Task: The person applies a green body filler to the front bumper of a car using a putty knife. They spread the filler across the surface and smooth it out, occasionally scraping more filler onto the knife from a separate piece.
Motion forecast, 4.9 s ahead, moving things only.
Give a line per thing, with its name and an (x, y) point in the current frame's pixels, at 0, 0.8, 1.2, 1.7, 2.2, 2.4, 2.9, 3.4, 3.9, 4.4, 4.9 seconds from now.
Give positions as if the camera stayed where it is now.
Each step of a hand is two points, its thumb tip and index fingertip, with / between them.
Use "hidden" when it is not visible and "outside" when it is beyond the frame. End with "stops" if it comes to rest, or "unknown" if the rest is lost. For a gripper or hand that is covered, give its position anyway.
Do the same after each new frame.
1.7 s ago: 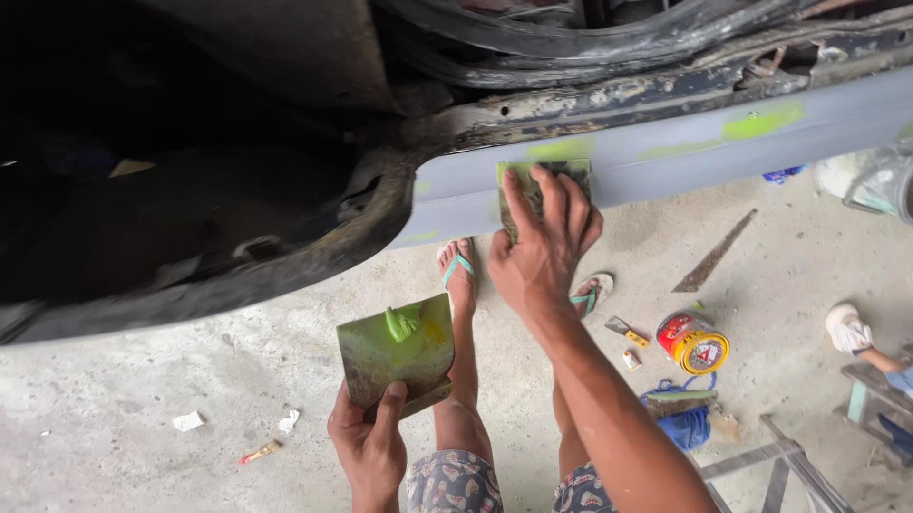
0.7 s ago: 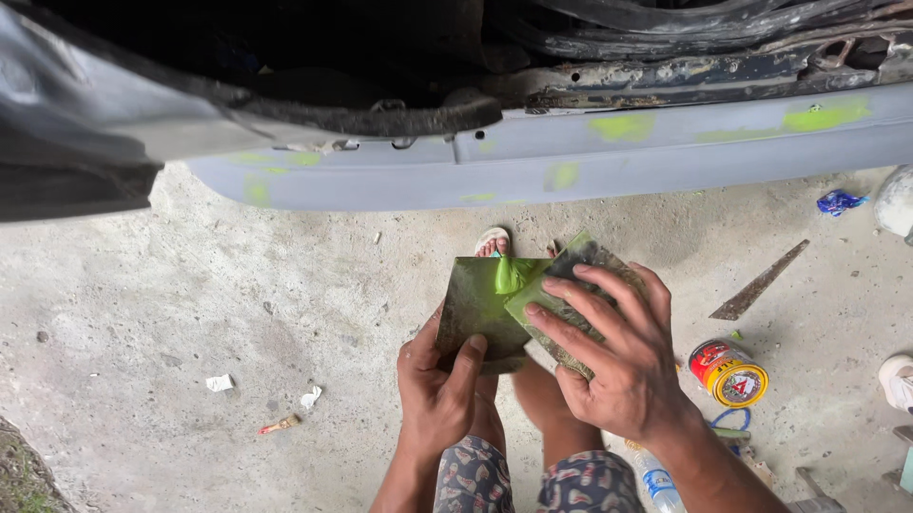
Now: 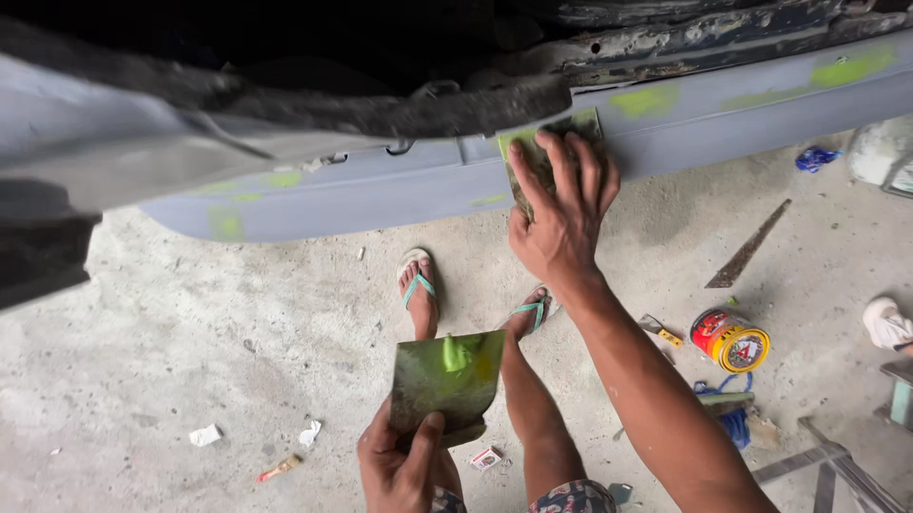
wide metal scraper with green filler blob: (445, 385) (414, 378) (423, 366) (392, 349) (338, 357) (352, 367) (440, 415) (443, 483) (498, 456) outside outside
metal putty spreader with crusted grip: (551, 164) (554, 171) (547, 187) (523, 290) (536, 326) (494, 345) (504, 354) (520, 342) (651, 472) outside outside
left hand: (437, 421)/(434, 403) (403, 416)/(403, 403) (411, 404)/(406, 411) (378, 388)/(374, 375) (332, 404)/(332, 396) (352, 415)/(340, 366) (436, 453)/(445, 396) (465, 466)/(463, 487) (484, 504)/(468, 439) outside outside
right hand: (532, 221)/(514, 160) (537, 224)/(514, 168) (530, 242)/(506, 189) (512, 338)/(500, 305) (563, 342)/(542, 292) (515, 346)/(518, 304) (516, 352)/(525, 318) (543, 340)/(547, 296) outside outside outside

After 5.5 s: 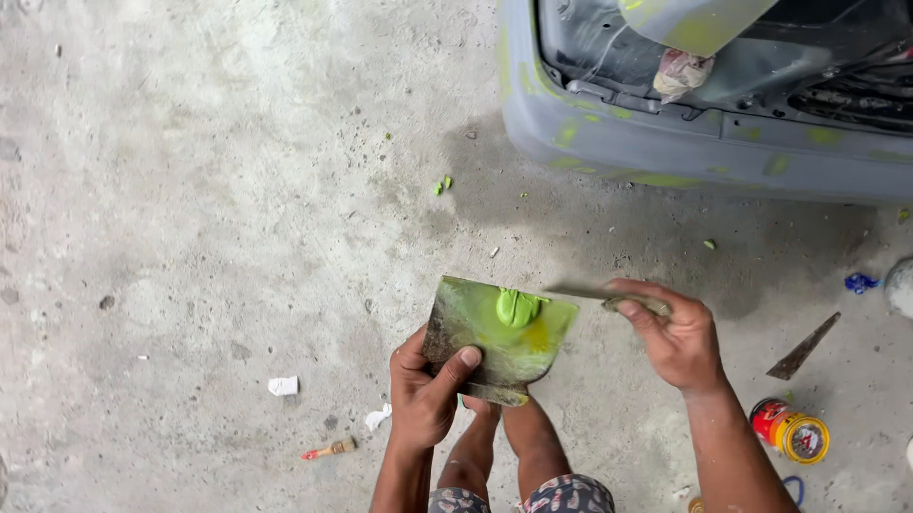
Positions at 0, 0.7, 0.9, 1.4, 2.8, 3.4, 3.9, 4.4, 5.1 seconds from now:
wide metal scraper with green filler blob: (495, 336) (534, 188) (521, 151) (467, 114) (426, 168) (427, 169) (425, 167) (424, 164) (419, 153)
metal putty spreader with crusted grip: (602, 298) (626, 201) (585, 165) (636, 196) hidden hidden hidden hidden (563, 172)
left hand: (475, 356)/(472, 356) (522, 201)/(519, 202) (514, 165)/(513, 168) (453, 123)/(450, 126) (411, 171)/(411, 164) (412, 170)/(412, 166) (410, 169)/(411, 167) (410, 165)/(410, 163) (405, 155)/(406, 157)
right hand: (633, 313)/(617, 300) (602, 241)/(618, 196) (562, 203)/(565, 155) (664, 215)/(649, 185) (586, 205)/(589, 215) (574, 214)/(575, 217) (571, 206)/(576, 206) (573, 199)/(578, 199) (567, 174)/(566, 182)

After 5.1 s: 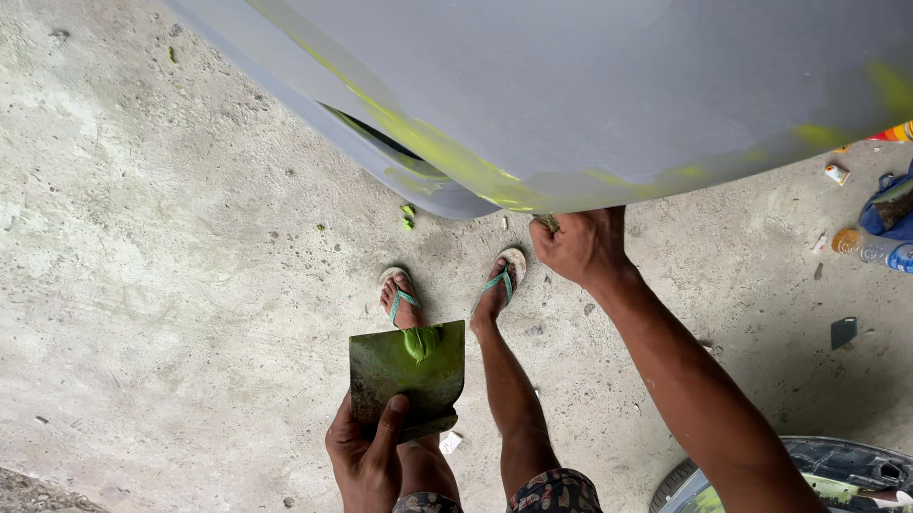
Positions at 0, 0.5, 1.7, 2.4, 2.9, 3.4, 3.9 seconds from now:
wide metal scraper with green filler blob: (407, 378) (397, 380) (377, 382) (375, 379) (380, 377) (400, 369) (458, 350)
metal putty spreader with crusted grip: (546, 224) (512, 211) (534, 210) (512, 207) (509, 208) (505, 205) (523, 297)
left hand: (401, 406)/(400, 394) (389, 408)/(390, 400) (370, 410)/(370, 402) (368, 408)/(367, 398) (373, 407)/(373, 396) (392, 395)/(392, 395) (439, 368)/(435, 371)
right hand: (552, 221)/(560, 232) (528, 226)/(504, 196) (542, 216)/(548, 223) (491, 219)/(506, 196) (491, 225)/(504, 199) (488, 222)/(500, 196) (557, 330)/(517, 304)

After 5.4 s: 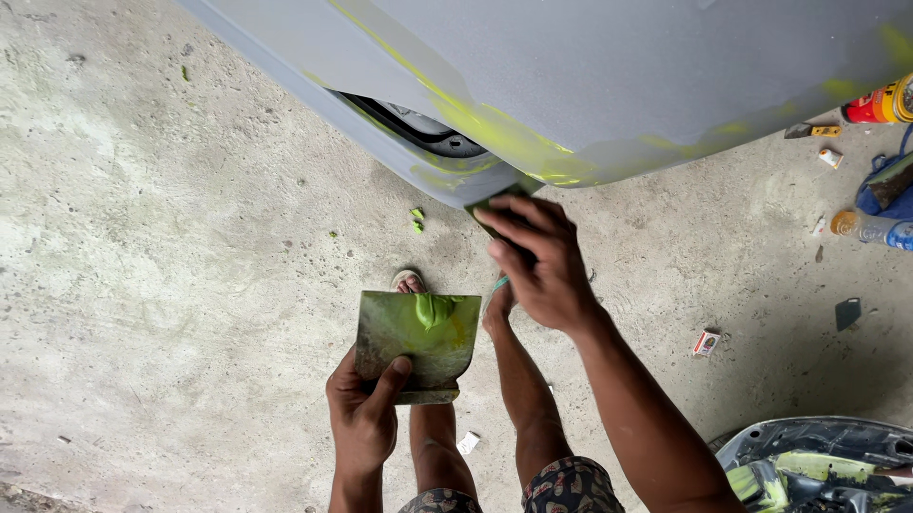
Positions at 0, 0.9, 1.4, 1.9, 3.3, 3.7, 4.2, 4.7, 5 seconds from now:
wide metal scraper with green filler blob: (417, 343) (434, 352) (462, 352) (541, 337) hidden hidden hidden hidden hidden
metal putty spreader with crusted grip: (508, 217) (511, 206) (582, 273) (596, 361) hidden hidden hidden hidden hidden
left hand: (407, 367)/(407, 367) (421, 377)/(422, 363) (445, 376)/(445, 355) (520, 353)/(522, 341) unknown
right hand: (497, 252)/(480, 224) (498, 234)/(499, 200) (570, 327)/(561, 297) (574, 405)/(570, 404) unknown

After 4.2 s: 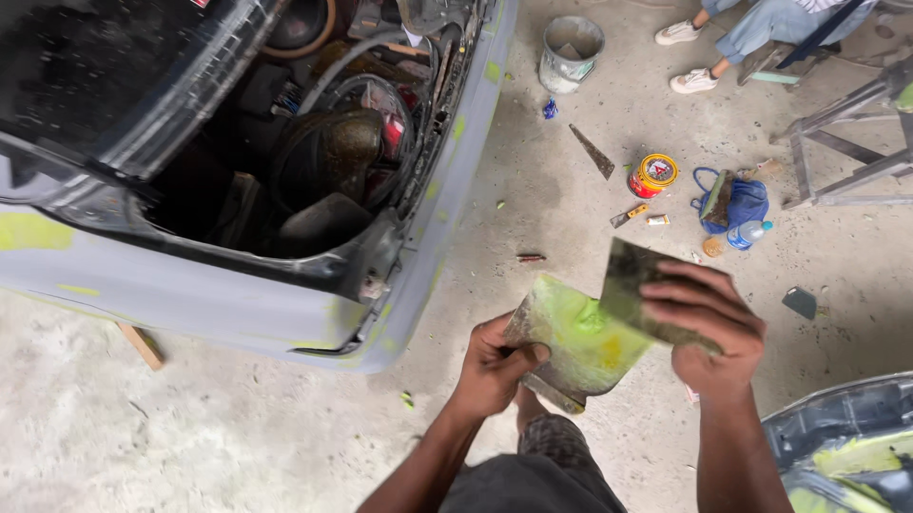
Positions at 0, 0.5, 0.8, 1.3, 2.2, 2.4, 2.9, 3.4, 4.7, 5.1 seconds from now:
wide metal scraper with green filler blob: (573, 342) (609, 167) (582, 76) (525, 64) (555, 180) (564, 203) (555, 197) (551, 197) (553, 210) (503, 137)
metal putty spreader with crusted grip: (653, 295) (786, 122) (639, 59) (594, 24) (490, 84) (486, 89) (481, 97) (482, 107) (487, 87) (496, 91)
left hand: (547, 355)/(536, 363) (603, 189)/(601, 183) (591, 96)/(593, 84) (527, 84)/(517, 72) (555, 189)/(544, 191) (566, 216)/(560, 211) (557, 208)/(544, 206) (557, 209)/(548, 200) (554, 216)/(554, 219) (500, 140)/(503, 146)
right hand: (683, 324)/(646, 316) (816, 149)/(780, 103) (629, 98)/(618, 74) (608, 29)/(590, 23) (503, 94)/(484, 91) (497, 100)/(479, 98) (493, 107)/(476, 106) (491, 117)/(476, 118) (497, 101)/(481, 96) (510, 88)/(499, 92)

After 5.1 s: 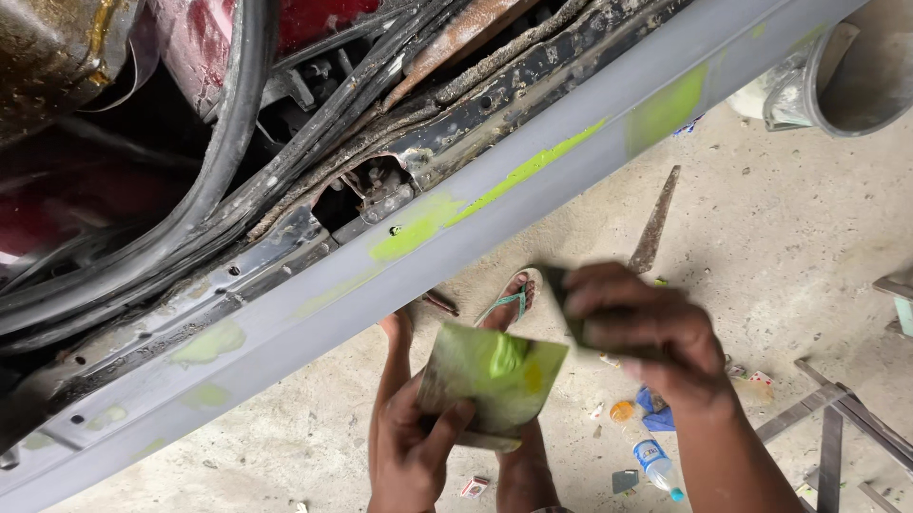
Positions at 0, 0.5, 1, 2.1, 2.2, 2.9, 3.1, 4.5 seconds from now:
wide metal scraper with green filler blob: (489, 382) (485, 417) (439, 429) (416, 438) (418, 439) (423, 412) (434, 387) (410, 416)
metal putty spreader with crusted grip: (596, 308) (614, 206) (586, 191) (512, 232) (513, 226) (520, 279) (501, 342) (481, 359)
left hand: (467, 409)/(465, 411) (466, 450)/(474, 432) (425, 461)/(426, 412) (397, 468)/(396, 460) (397, 468)/(399, 458) (404, 444)/(394, 446) (413, 419)/(411, 419) (377, 446)/(371, 446)
right hand: (633, 374)/(591, 343) (594, 260)/(578, 198) (551, 248)/(544, 174) (481, 279)/(476, 247) (468, 281)/(474, 246) (495, 339)/(494, 300) (557, 399)/(514, 361) (527, 410)/(478, 380)

